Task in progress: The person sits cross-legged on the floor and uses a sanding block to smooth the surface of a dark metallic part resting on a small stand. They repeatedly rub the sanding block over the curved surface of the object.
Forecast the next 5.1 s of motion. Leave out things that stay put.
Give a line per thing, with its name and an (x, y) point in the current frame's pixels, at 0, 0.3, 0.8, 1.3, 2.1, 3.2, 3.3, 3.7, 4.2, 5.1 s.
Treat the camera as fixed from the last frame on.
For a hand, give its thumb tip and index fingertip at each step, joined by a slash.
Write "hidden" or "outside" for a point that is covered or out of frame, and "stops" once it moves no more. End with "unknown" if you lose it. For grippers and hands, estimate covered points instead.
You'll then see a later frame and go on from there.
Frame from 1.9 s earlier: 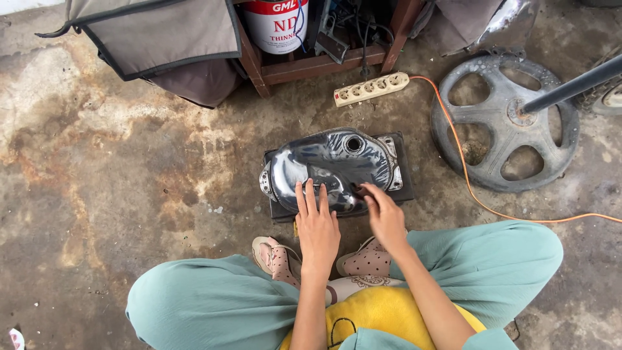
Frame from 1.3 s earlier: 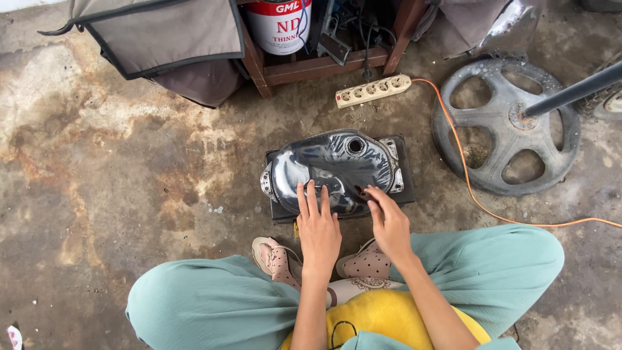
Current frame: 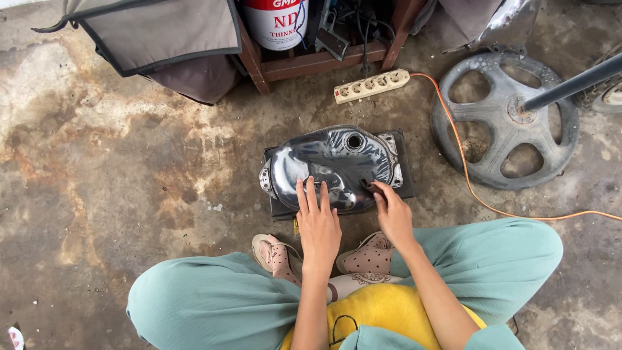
dark reddish-brown sanding block: (370, 187) (345, 197) (346, 198) (345, 197) (360, 190) (354, 193) (348, 193) (354, 193) (349, 196) (349, 195)
right hand: (374, 196)/(371, 185) (350, 207)/(341, 196) (355, 203)/(347, 193) (355, 204)/(347, 194) (366, 198)/(361, 188) (360, 200)/(354, 189) stops

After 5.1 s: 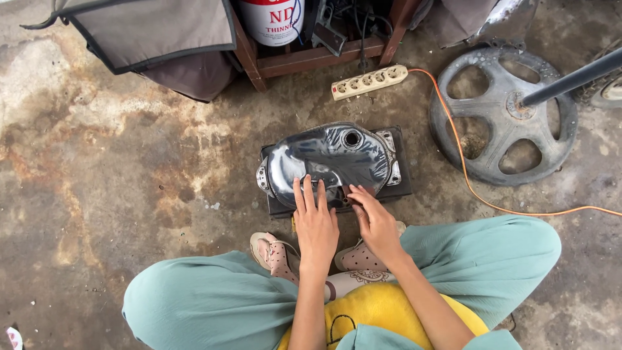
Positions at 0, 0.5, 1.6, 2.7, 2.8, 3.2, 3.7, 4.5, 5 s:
dark reddish-brown sanding block: (347, 193) (350, 192) (356, 186) (369, 188) (365, 188) (377, 178) (376, 170) stops
right hand: (358, 200)/(351, 190) (359, 198)/(354, 188) (364, 193)/(358, 181) (378, 197)/(372, 186) (368, 202)/(357, 189) (387, 183)/(375, 174) (386, 173)/(378, 168) (380, 167)/(372, 165) (382, 164)/(373, 162)

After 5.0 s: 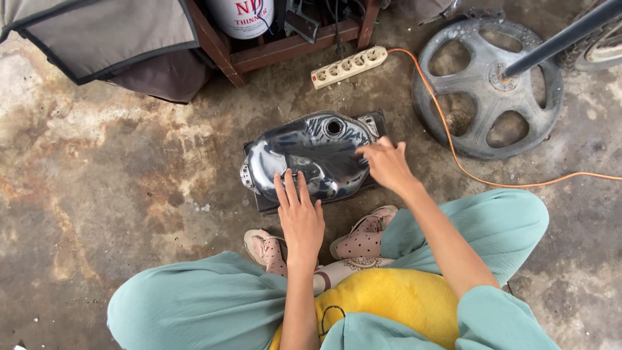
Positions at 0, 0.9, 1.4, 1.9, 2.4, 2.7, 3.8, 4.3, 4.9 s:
dark reddish-brown sanding block: (364, 156) (368, 159) (367, 156) (368, 158) (366, 154) (365, 157) (366, 154) (377, 160) (396, 139)
right hand: (370, 153)/(362, 152) (376, 161)/(369, 162) (372, 153)/(364, 153) (371, 158)/(363, 157) (368, 156)/(360, 155) (367, 158)/(360, 156) (372, 156)/(365, 155) (382, 161)/(372, 162) (378, 153)/(371, 148)

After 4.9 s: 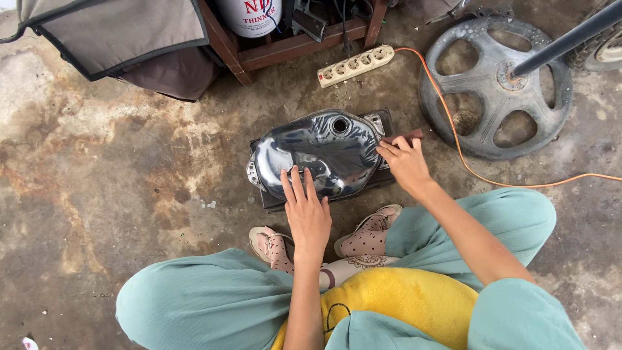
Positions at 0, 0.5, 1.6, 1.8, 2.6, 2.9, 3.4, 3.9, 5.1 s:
dark reddish-brown sanding block: (401, 139) (388, 146) (399, 149) (390, 151) (394, 158) (386, 163) (368, 161) (369, 149) (372, 163)
right hand: (383, 153)/(377, 148) (380, 159)/(370, 157) (386, 164)/(378, 163) (382, 164)/(373, 165) (397, 149)/(400, 135) (389, 154)/(389, 139) (370, 161)/(370, 151) (365, 154)/(371, 144) (364, 164)/(375, 161)

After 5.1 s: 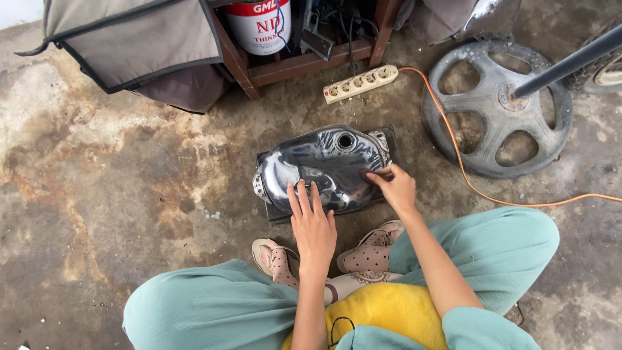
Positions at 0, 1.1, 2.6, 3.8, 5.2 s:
dark reddish-brown sanding block: (376, 176) (376, 172) (396, 166) (371, 203) (389, 163)
right hand: (368, 177)/(379, 174) (372, 173)/(380, 167) (395, 169)/(402, 163) (368, 204)/(373, 198) (386, 164)/(393, 161)

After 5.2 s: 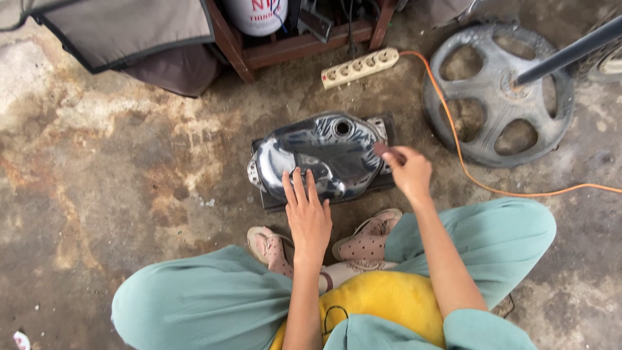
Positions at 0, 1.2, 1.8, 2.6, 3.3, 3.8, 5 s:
dark reddish-brown sanding block: (388, 154) (381, 167) (389, 167) (369, 170) (380, 168) stops
right hand: (385, 155)/(392, 151) (375, 171)/(385, 169) (382, 170)/(394, 167) (366, 175)/(372, 168) (374, 173)/(385, 168) (371, 172)/(382, 169) (376, 171)/(388, 167)

